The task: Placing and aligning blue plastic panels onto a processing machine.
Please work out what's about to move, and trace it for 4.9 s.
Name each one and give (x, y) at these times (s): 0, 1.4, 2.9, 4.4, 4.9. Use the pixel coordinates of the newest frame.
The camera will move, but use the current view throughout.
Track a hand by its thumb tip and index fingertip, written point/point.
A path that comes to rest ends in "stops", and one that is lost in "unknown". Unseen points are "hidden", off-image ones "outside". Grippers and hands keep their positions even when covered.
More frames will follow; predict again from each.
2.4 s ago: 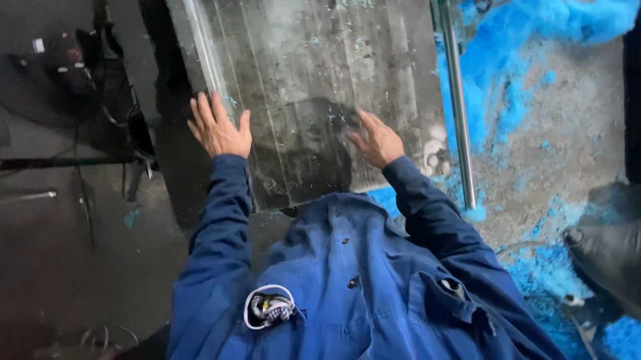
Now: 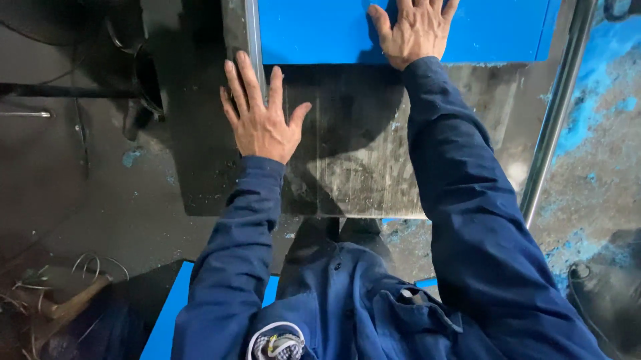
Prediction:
short blue plastic panel: (396, 28) (391, 159) outside hidden hidden
left hand: (305, 105)/(276, 68) (299, 211)/(278, 197) (530, 164)/(500, 171) (368, 281)/(367, 272) outside
right hand: (371, 9)/outside (544, 87)/(565, 83) outside (329, 348)/(326, 347) outside

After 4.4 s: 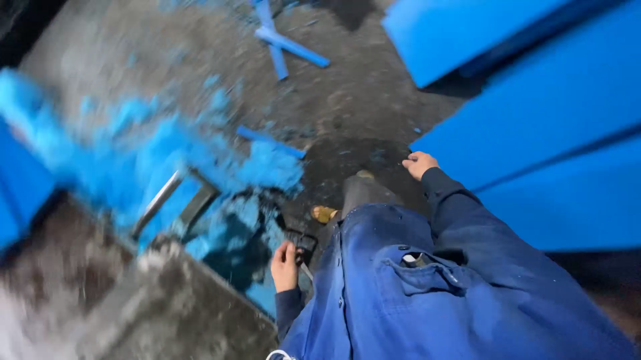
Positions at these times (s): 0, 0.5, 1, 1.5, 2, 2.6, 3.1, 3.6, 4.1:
large blue plastic panel: (466, 30) (466, 30) (466, 30) (466, 30) outside outside outside outside outside
left hand: (290, 245)/(291, 241) (368, 109)/(362, 108) (446, 25)/(437, 33) outside (425, 39)/(417, 49) outside outside outside outside
right hand: (403, 162)/(410, 156) (512, 188)/(504, 193) (540, 125)/(524, 134) outside outside outside outside (415, 72)/(410, 69) (391, 71)/(381, 95)

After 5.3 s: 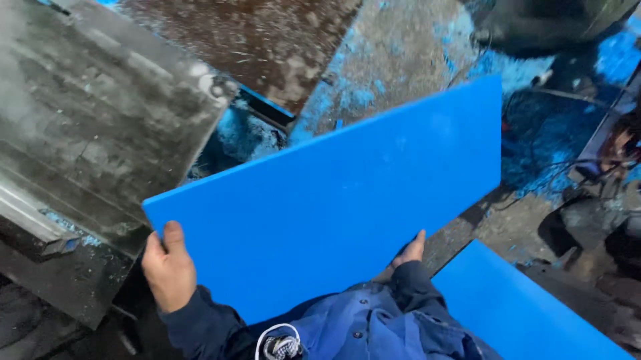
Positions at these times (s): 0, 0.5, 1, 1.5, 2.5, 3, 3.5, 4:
large blue plastic panel: (340, 205) (261, 166) (299, 82) outside outside stops
left hand: (170, 222)/(176, 231) (105, 282)/(125, 285) (188, 216)/(210, 232) (241, 146)/(239, 168) (127, 118)/(99, 116) (20, 202)/outside (9, 204)/outside (11, 206)/outside
right hand: (422, 229)/(403, 219) (364, 145)/(352, 148) (366, 76)/(372, 96) outside/(357, 22) (276, 42)/(296, 5) (175, 152)/(174, 108) (182, 152)/(173, 100) (168, 152)/(153, 94)

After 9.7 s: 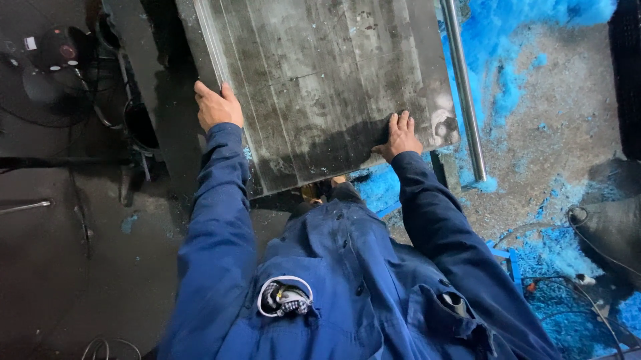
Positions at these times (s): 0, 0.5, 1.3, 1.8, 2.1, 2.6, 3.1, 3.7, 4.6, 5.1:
left hand: (225, 84)/(196, 81) (225, 83)/(196, 81) (314, 144)/(299, 112) (313, 144)/(293, 99) (312, 145)/(295, 105) (313, 144)/(296, 104) (314, 143)/(294, 104) (313, 143)/(294, 103) (317, 140)/(297, 104) outside
right hand: (372, 152)/(396, 113) (373, 152)/(396, 112) (348, 124)/(355, 82) (348, 118)/(352, 87) (348, 120)/(353, 91) (350, 114)/(353, 77) stops

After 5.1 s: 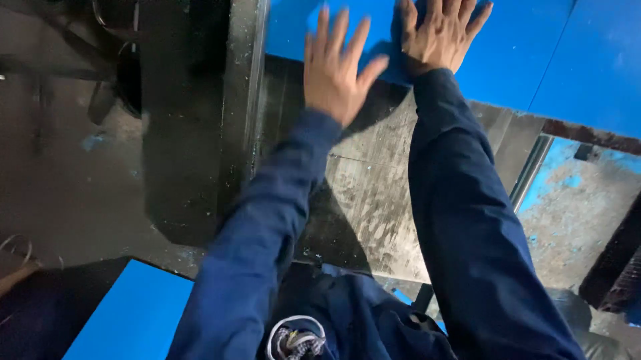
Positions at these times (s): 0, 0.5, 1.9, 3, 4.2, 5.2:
large blue plastic panel: (441, 45) (412, 81) (364, 216) (407, 226) (519, 230) (626, 218)
left hand: (382, 64)/(363, 24) (354, 54)/(339, 25) (313, 266)/(303, 241) (314, 257)/(286, 230) (413, 255)/(400, 229) (408, 256)/(434, 226)
right hand: (408, 5)/outside (393, 48)/(424, 20) (344, 261)/(368, 239) (408, 270)/(433, 257) (418, 296)/(460, 281) (532, 231)/(574, 226)

